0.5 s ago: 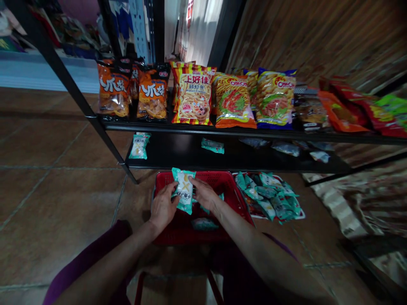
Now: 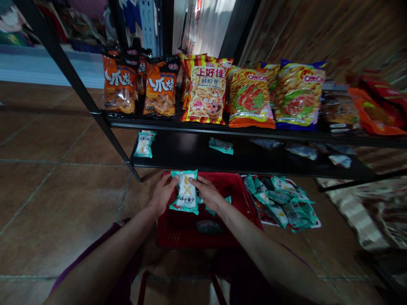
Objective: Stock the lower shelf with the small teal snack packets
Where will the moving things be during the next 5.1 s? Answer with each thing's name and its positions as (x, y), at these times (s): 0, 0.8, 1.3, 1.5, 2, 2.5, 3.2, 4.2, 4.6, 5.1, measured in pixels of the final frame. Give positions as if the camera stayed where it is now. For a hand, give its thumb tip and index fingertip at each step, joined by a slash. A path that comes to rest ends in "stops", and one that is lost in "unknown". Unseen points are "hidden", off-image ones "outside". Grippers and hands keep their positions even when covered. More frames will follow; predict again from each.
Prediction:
small teal and white snack packet: (185, 191) (178, 180) (176, 181) (178, 181) (182, 179) (202, 192) (204, 194) (179, 177) (181, 173) (177, 179)
right hand: (188, 179)/(188, 178) (181, 183)/(182, 178) (181, 187)/(181, 183) (182, 187)/(182, 183) (189, 184)/(190, 178) (205, 168)/(206, 167) (202, 170)/(203, 169) unknown

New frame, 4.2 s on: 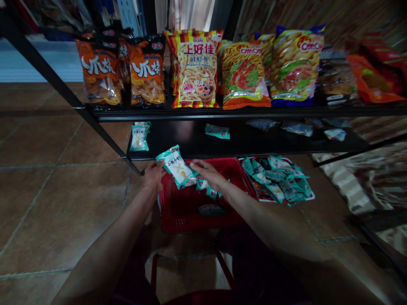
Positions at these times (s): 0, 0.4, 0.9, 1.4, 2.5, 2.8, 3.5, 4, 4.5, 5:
small teal and white snack packet: (177, 167) (179, 162) (175, 169) (173, 171) (176, 174) (177, 170) (184, 160) (184, 156) (185, 152) (184, 155)
left hand: (165, 160)/(161, 163) (164, 159)/(158, 160) (163, 156)/(161, 158) (155, 155)/(154, 159) (161, 155)/(158, 159) (161, 154)/(158, 157) (176, 166)/(178, 160) (179, 167)/(179, 158) (184, 168)/(177, 155) (181, 168)/(176, 162)

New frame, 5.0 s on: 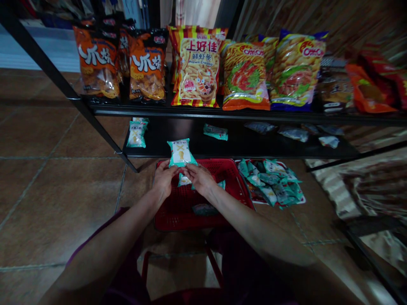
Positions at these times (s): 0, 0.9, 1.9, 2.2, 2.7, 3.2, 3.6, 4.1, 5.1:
small teal and white snack packet: (181, 153) (191, 159) (191, 160) (192, 159) (178, 154) (176, 151) (181, 149) (173, 161) (171, 160)
left hand: (178, 166)/(173, 160) (184, 171)/(180, 156) (189, 176)/(190, 172) (184, 171)/(183, 169) (171, 163)/(168, 161) (173, 163)/(169, 161) (173, 158)/(173, 157) (155, 149)/(155, 151) (153, 149)/(151, 152)
right hand: (187, 163)/(190, 162) (203, 150)/(201, 153) (201, 152)/(203, 156) (200, 150)/(204, 155) (194, 155)/(198, 154) (182, 164)/(186, 164) (189, 163)/(190, 160) (185, 168)/(186, 166) (179, 172)/(182, 169)

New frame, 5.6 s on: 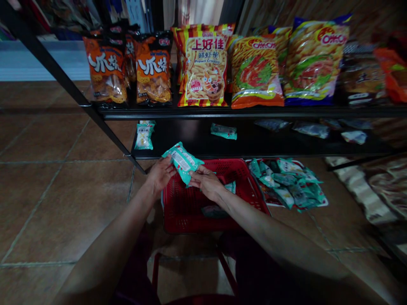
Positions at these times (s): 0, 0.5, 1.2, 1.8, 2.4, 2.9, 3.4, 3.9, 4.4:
small teal and white snack packet: (182, 162) (182, 160) (188, 168) (195, 168) (193, 161) (192, 162) (186, 158) (184, 159) (189, 157)
left hand: (171, 156)/(172, 157) (181, 162)/(176, 158) (189, 172)/(187, 162) (190, 174)/(189, 169) (191, 177)/(188, 175) (193, 179)/(189, 178) (192, 174)/(186, 172) unknown
right hand: (188, 172)/(194, 173) (186, 177)/(191, 176) (204, 153)/(203, 155) (208, 151)/(210, 152) (211, 151)/(213, 153) (211, 150)/(213, 152) (202, 155)/(208, 149) (194, 160)/(196, 156) (200, 153)/(197, 156)

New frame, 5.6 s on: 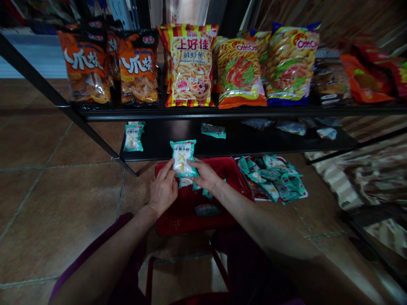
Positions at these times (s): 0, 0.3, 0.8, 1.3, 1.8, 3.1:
small teal and white snack packet: (184, 158) (178, 163) (171, 173) (167, 173) (169, 172) (159, 168)
left hand: (174, 179)/(179, 176) (160, 162)/(163, 164) (162, 159)/(161, 161) (160, 157)/(157, 161) (164, 161)/(165, 161) (156, 178)/(155, 175)
right hand: (185, 161)/(184, 156) (182, 166)/(179, 160) (176, 176)/(173, 169) (173, 176)/(171, 167) (173, 179)/(171, 167) (164, 180)/(167, 168)

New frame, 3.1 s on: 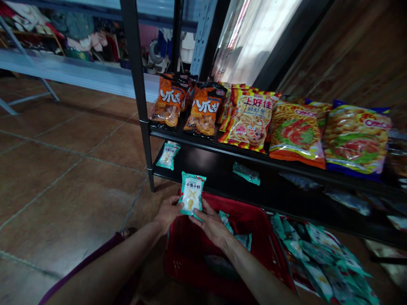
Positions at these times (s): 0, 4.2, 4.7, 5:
small teal and white snack packet: (191, 194) (188, 147) hidden hidden
left hand: (187, 203)/(186, 199) (189, 155)/(190, 150) (190, 166)/(193, 163) (191, 173)/(195, 172)
right hand: (195, 209)/(198, 197) (196, 152)/(196, 150) unknown

